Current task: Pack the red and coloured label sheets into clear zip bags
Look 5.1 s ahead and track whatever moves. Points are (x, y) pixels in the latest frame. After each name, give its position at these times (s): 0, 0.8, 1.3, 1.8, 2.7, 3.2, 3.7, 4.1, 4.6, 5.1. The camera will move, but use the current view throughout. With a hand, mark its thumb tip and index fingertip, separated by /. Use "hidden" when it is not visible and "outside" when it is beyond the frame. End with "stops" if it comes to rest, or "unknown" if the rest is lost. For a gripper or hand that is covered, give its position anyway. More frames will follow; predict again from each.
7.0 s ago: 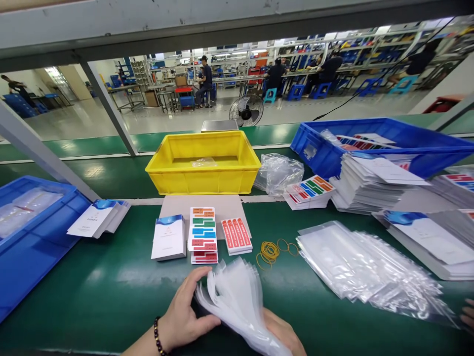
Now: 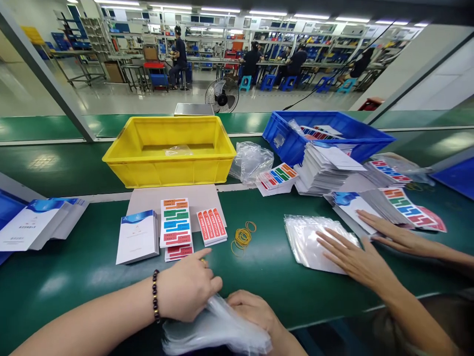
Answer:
stack of clear zip bags: (218, 328) (216, 319) (206, 315) (206, 310) (220, 300) (230, 300) (211, 330) (210, 304) stops
left hand: (208, 302)/(212, 299) (193, 320)/(182, 332) (185, 311)/(185, 322) (202, 304)/(201, 301) (224, 339)/(234, 330) (183, 342)/(167, 246) (170, 344)/(202, 268) (184, 314)/(188, 277) (184, 312)/(181, 275) (185, 306)/(182, 274)

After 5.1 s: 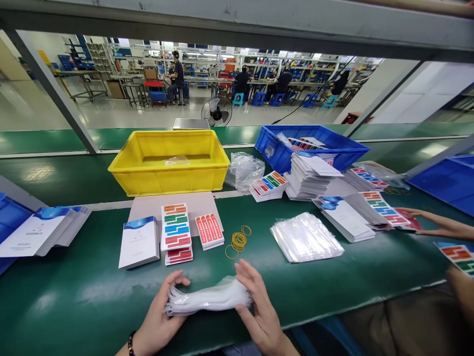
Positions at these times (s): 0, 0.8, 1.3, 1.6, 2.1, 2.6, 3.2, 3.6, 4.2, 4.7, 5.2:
stack of clear zip bags: (209, 298) (207, 298) (208, 295) (205, 296) (165, 319) (18, 324) (58, 290) (55, 296) stops
clear zip bag: hidden hidden hidden hidden hidden hidden hidden outside (77, 339) (88, 337) (99, 320)
left hand: (186, 305)/(182, 274) (184, 305)/(181, 280) (186, 301)/(186, 303) (184, 310)/(187, 285) (143, 317)/(147, 323) outside/(13, 327) (44, 297)/(44, 294) (69, 299)/(71, 309) (141, 287)/(141, 305) (150, 295)/(141, 317) (144, 291)/(136, 315)
right hand: (241, 301)/(235, 279) (230, 312)/(233, 277) (224, 298)/(225, 292) (222, 299)/(222, 288) (192, 311)/(192, 298) (75, 297)/(84, 269) (111, 317)/(93, 317) (123, 310)/(114, 316) (153, 304)/(142, 287) (157, 294)/(157, 307) (153, 293)/(154, 280)

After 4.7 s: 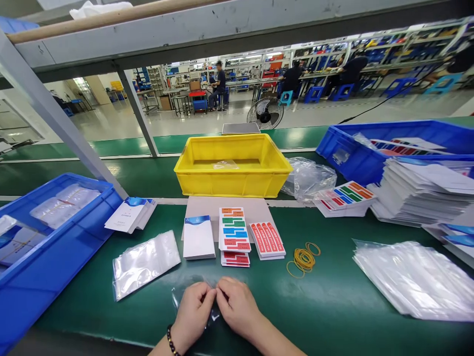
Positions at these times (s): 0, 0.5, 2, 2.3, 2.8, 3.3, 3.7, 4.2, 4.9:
clear zip bag: (197, 307) (209, 295) (252, 332) stops
white and blue booklet: (199, 236) (199, 236) (205, 294) (214, 305) (226, 308) (246, 307) (245, 306) (246, 311) (248, 311)
multicoloured label sheet: (234, 229) (234, 229) (232, 228) (234, 231) (223, 306) (242, 305) (240, 304) (240, 313) (243, 312)
red label sheet: (267, 238) (267, 238) (267, 238) (267, 238) (267, 238) (263, 233) (264, 235) (249, 290) (244, 305)
left hand: (215, 288)/(208, 306) (210, 283)/(204, 302) (201, 284)/(208, 285) (209, 292)/(218, 296) (219, 285)/(225, 292) (240, 286)/(246, 292) (238, 285)/(242, 293) (230, 278)/(237, 289) (242, 293)/(250, 296)
right hand: (219, 289)/(220, 302) (219, 286)/(218, 274) (233, 253)/(228, 237) (236, 243)/(233, 242) (252, 285)/(244, 281) (257, 238)/(263, 240) (266, 242)/(264, 242) (267, 307)/(255, 298) (255, 312)/(255, 288)

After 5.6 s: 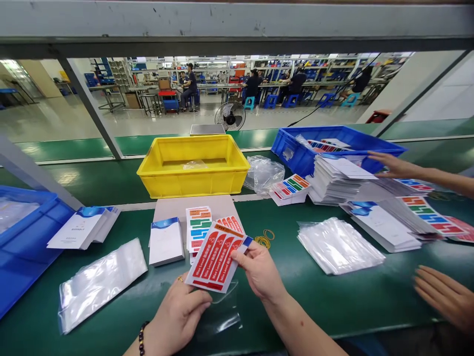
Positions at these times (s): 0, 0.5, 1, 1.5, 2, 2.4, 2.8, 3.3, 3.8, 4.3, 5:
clear zip bag: (218, 311) (215, 298) (214, 306) (218, 315) (216, 310) (209, 311) (198, 318) stops
white and blue booklet: (219, 258) (218, 284) hidden hidden hidden hidden hidden hidden hidden hidden hidden
multicoloured label sheet: (216, 259) (212, 284) hidden hidden hidden hidden hidden hidden hidden hidden hidden
red label sheet: (217, 256) (213, 284) (215, 313) (218, 321) (217, 315) (212, 315) (204, 320) (202, 319) (200, 318) stops
clear zip bag: hidden hidden hidden hidden hidden hidden hidden (97, 286) (123, 290) (162, 317) (173, 313)
left hand: (204, 301)/(212, 306) (203, 298)/(212, 301) (204, 301)/(213, 307) (204, 290)/(202, 301) (202, 283)/(199, 297) (206, 286)/(206, 297) (208, 295)/(209, 289) (112, 281)/(111, 292) (135, 297)/(132, 316) (183, 293)/(180, 315) (190, 299)/(180, 321)
right hand: (233, 250)/(230, 241) (230, 274)/(227, 242) (229, 305)/(222, 315) (227, 291)/(223, 294) (223, 285)/(221, 291) (219, 283)/(222, 296) (215, 285)/(217, 294) unknown

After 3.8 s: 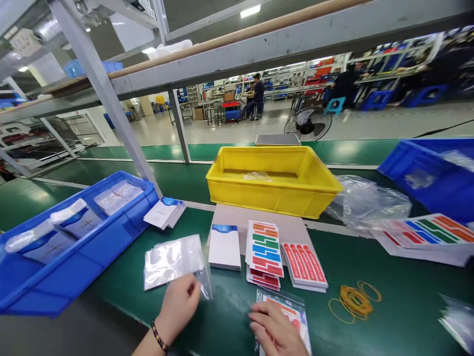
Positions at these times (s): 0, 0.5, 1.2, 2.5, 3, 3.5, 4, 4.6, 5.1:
clear zip bag: (190, 272) (220, 315) (231, 318) (225, 328) (240, 335) hidden hidden hidden hidden
white and blue booklet: (224, 245) (224, 245) (224, 245) (223, 245) (222, 288) (235, 309) (248, 323) (251, 326) (255, 329)
multicoloured label sheet: (265, 247) (265, 247) (265, 247) (265, 247) (261, 244) (255, 263) (246, 320) (248, 323) (253, 327)
red label sheet: (304, 264) (304, 264) (304, 264) (304, 264) (304, 264) (304, 264) (299, 261) (299, 258) (275, 296)
left hand: (198, 283)/(195, 299) (243, 303)/(239, 324) (250, 314)/(239, 331) (220, 293)/(217, 308) (218, 287)/(227, 289) (226, 286)/(242, 294) (243, 297)/(249, 307) (248, 302)/(250, 314) (244, 295)/(250, 309)

